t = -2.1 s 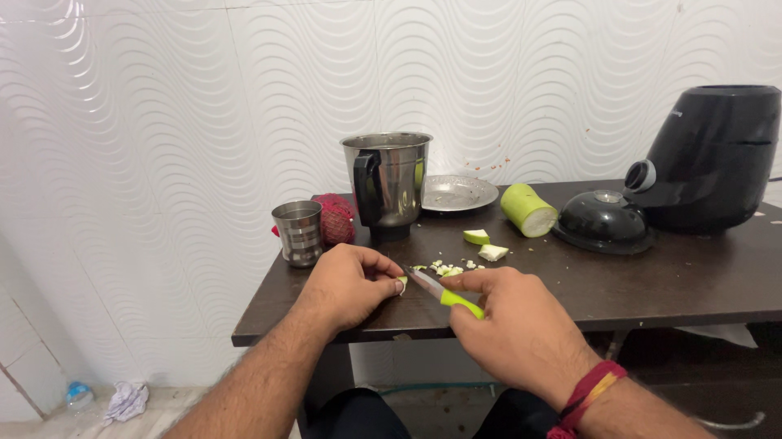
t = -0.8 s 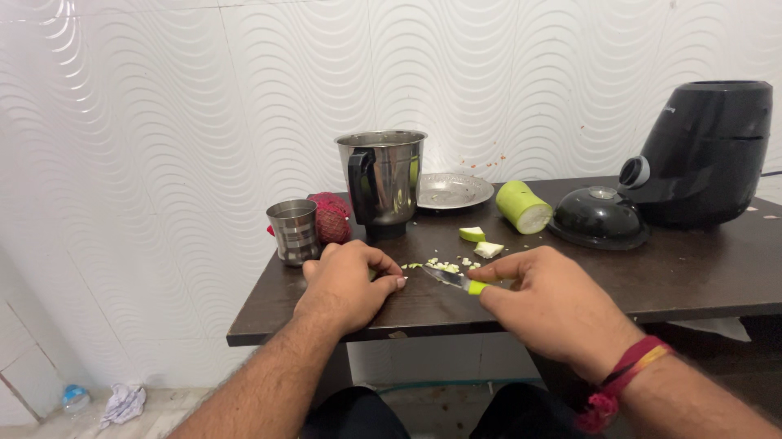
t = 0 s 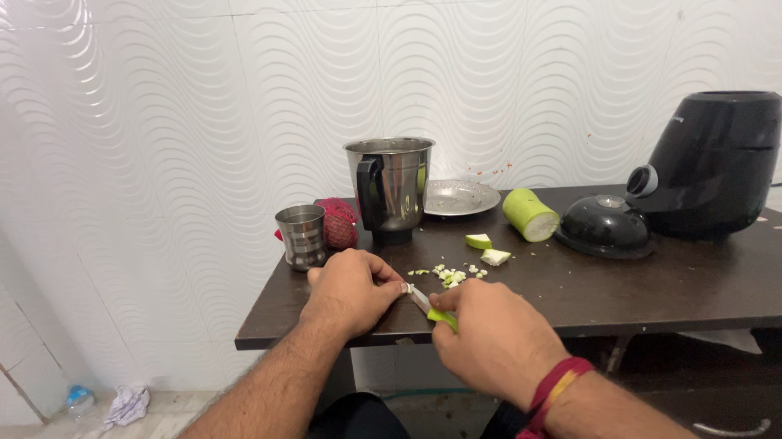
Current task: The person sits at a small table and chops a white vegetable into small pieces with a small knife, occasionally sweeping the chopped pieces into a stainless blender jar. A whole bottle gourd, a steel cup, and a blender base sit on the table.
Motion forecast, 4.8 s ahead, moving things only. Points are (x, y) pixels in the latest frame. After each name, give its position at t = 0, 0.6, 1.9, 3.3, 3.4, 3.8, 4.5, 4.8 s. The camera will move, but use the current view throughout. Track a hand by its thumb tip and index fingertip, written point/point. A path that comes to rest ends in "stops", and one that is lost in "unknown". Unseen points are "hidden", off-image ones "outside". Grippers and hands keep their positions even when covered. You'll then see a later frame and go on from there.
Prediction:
small green-handled knife: (431, 312) (443, 307) (440, 303) (451, 293) (441, 305) (436, 313) (436, 304) (429, 304)
small bottle gourd piece: (407, 288) (409, 287) (407, 286) (390, 285) (393, 284) (399, 285) stops
left hand: (402, 288)/(397, 291) (402, 289)/(394, 294) (399, 287)/(396, 293) (390, 293)/(394, 270) (394, 293)/(393, 273) stops
right hand: (442, 327)/(435, 304) (458, 322)/(445, 299) (459, 321)/(446, 297) (456, 312)/(460, 284) (441, 322)/(444, 292) (435, 324)/(434, 299) (447, 314)/(442, 296) (434, 314)/(426, 292)

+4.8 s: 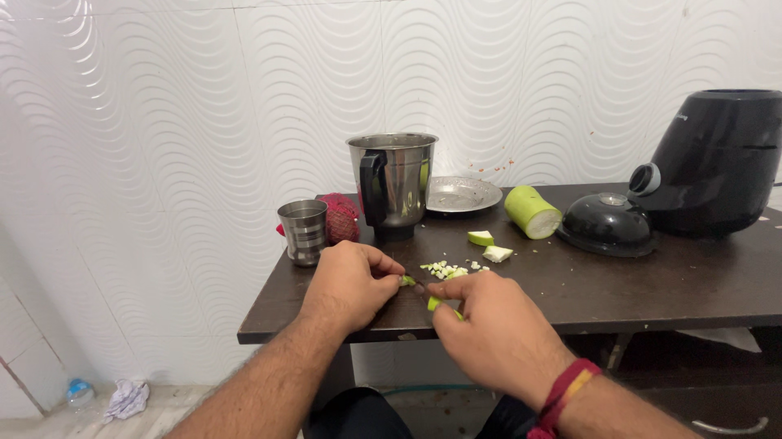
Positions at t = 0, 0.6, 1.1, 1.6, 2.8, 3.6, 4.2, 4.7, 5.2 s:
small green-handled knife: (431, 300) (433, 304) (456, 291) (453, 298) (423, 269) (429, 290) (447, 269) (433, 281) (423, 284)
small bottle gourd piece: (407, 280) (406, 281) (403, 261) hidden (399, 269) (396, 265) (397, 267) (403, 268) (403, 272)
left hand: (396, 279)/(397, 273) (402, 280)/(401, 272) (401, 277)/(398, 236) (406, 275)/(404, 270) (400, 274)/(389, 272) (399, 267)/(388, 268) (398, 274)/(391, 262) (399, 274)/(396, 267) (398, 273)/(395, 270)
right hand: (437, 310)/(428, 288) (440, 315)/(436, 295) (469, 305)/(462, 288) (460, 310)/(457, 293) (436, 284)/(429, 264) (439, 301)/(437, 287) (458, 273)/(444, 267) (442, 290)/(434, 280) (432, 296)/(429, 281)

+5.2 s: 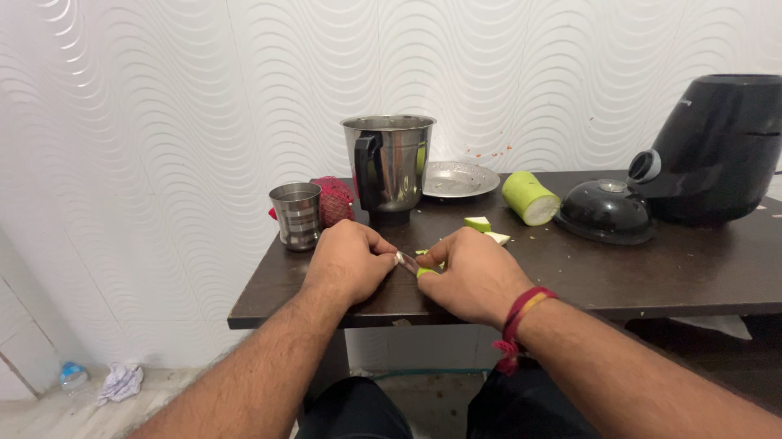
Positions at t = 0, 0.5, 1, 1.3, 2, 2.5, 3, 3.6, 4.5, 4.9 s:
small green-handled knife: (419, 270) (428, 269) (417, 267) (420, 278) (426, 269) (437, 257) (440, 264) (423, 271) (423, 283) (429, 265)
left hand: (393, 258)/(390, 255) (390, 260)/(387, 255) (389, 259)/(389, 253) (387, 257)/(387, 253) (385, 257)/(385, 253) (398, 263)/(391, 258) (385, 258)/(380, 253) (368, 246)/(364, 219) (374, 253)/(372, 229) (378, 257)/(381, 241)
right hand: (427, 281)/(424, 267) (432, 279)/(430, 266) (426, 282)/(422, 268) (429, 292)/(425, 270) (431, 282)/(431, 262) (443, 268)/(449, 255) (444, 277)/(450, 261) (424, 286)/(425, 268) (431, 293)/(436, 281) (437, 272)/(441, 263)

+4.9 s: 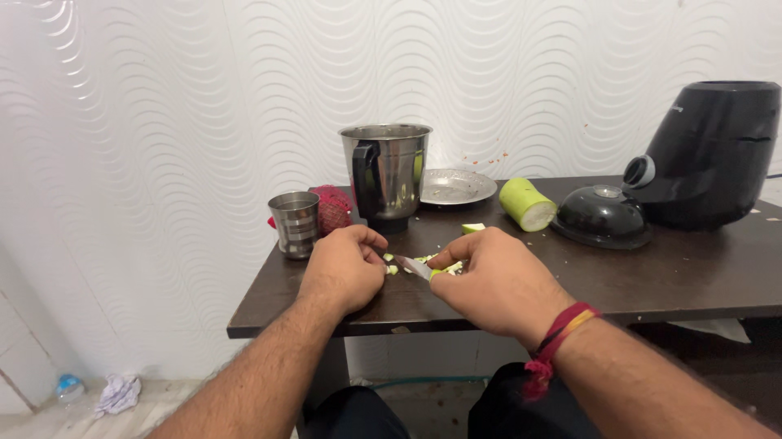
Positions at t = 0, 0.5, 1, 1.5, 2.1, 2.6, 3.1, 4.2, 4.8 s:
small green-handled knife: (428, 272) (420, 283) (418, 288) (433, 276) (437, 267) (423, 280) stops
left hand: (377, 265)/(380, 249) (373, 268)/(379, 251) (372, 262)/(384, 246) (389, 267)/(392, 259) (391, 269)/(389, 265) (383, 266)/(381, 265) (389, 272)/(379, 269) (383, 263)/(380, 265) (384, 264)/(382, 263)
right hand: (436, 279)/(440, 270) (431, 295)/(430, 281) (424, 300)/(429, 286) (439, 287)/(439, 275) (443, 276)/(449, 263) (426, 294)/(429, 278) (421, 291)/(430, 282) (431, 298)/(429, 280) (424, 292)/(436, 285)

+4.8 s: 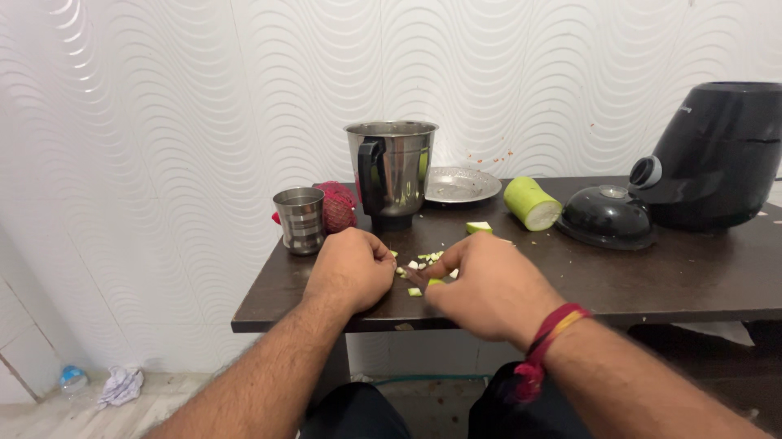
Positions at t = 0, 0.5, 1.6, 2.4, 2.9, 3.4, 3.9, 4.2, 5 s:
small green-handled knife: (426, 282) (448, 269) (439, 302) (452, 281) (442, 296) (456, 295) (466, 280) (449, 286) (466, 274)
small bottle gourd piece: (398, 271) hidden (414, 274) (411, 275) (409, 275) (413, 273) (417, 272) (416, 273) (394, 271)
left hand: (387, 262)/(386, 261) (407, 268)/(407, 265) (402, 269)/(406, 265) (411, 277)/(404, 260) (397, 273)/(396, 269) (405, 278)/(415, 272) (414, 275)/(412, 274) (408, 274)/(405, 275) (374, 249)/(388, 232)
right hand: (427, 290)/(440, 283) (450, 279)/(458, 269) (452, 318)/(448, 299) (456, 296)/(456, 278) (448, 312)/(442, 281) (466, 299)/(457, 295) (473, 290)/(474, 278) (459, 300)/(458, 278) (472, 282)/(473, 271)

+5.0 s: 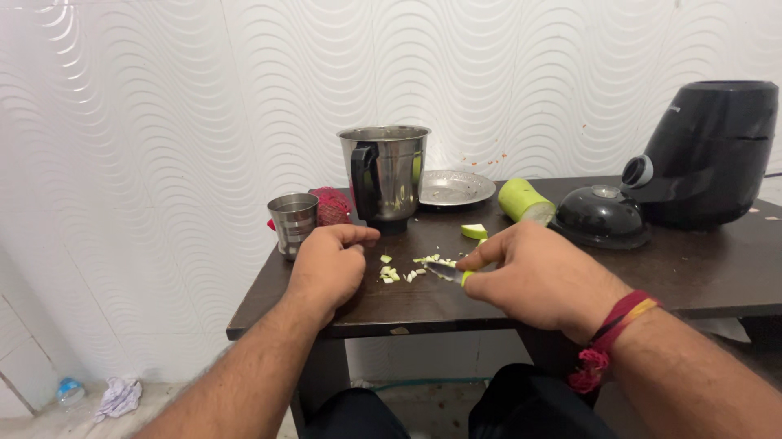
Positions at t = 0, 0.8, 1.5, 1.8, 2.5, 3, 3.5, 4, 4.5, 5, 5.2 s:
small green-handled knife: (459, 276) (436, 287) (418, 290) (414, 298) (430, 288) (427, 292) (424, 290) (441, 273) (408, 291) (414, 296) (453, 270)
small bottle gourd piece: (389, 273) (373, 269) (390, 274) (395, 272) (399, 273) (400, 274) (397, 274) (393, 269) (380, 276) stops
left hand: (368, 251)/(381, 234) (358, 264)/(369, 250) (379, 271)/(386, 257) (381, 274)/(387, 262) (390, 272)/(388, 270) (391, 273)/(389, 271) (388, 272)/(386, 270) (380, 269)/(381, 267) (371, 274)/(376, 252) (369, 276)/(376, 257) (370, 269)/(382, 256)
right hand: (464, 283)/(466, 272) (438, 301)/(437, 278) (428, 305)/(422, 282) (426, 316)/(418, 296) (437, 305)/(430, 283) (432, 307)/(426, 284) (433, 306)/(425, 288) (449, 288)/(446, 270) (414, 307)/(407, 278) (424, 313)/(421, 290) (458, 277)/(453, 268)

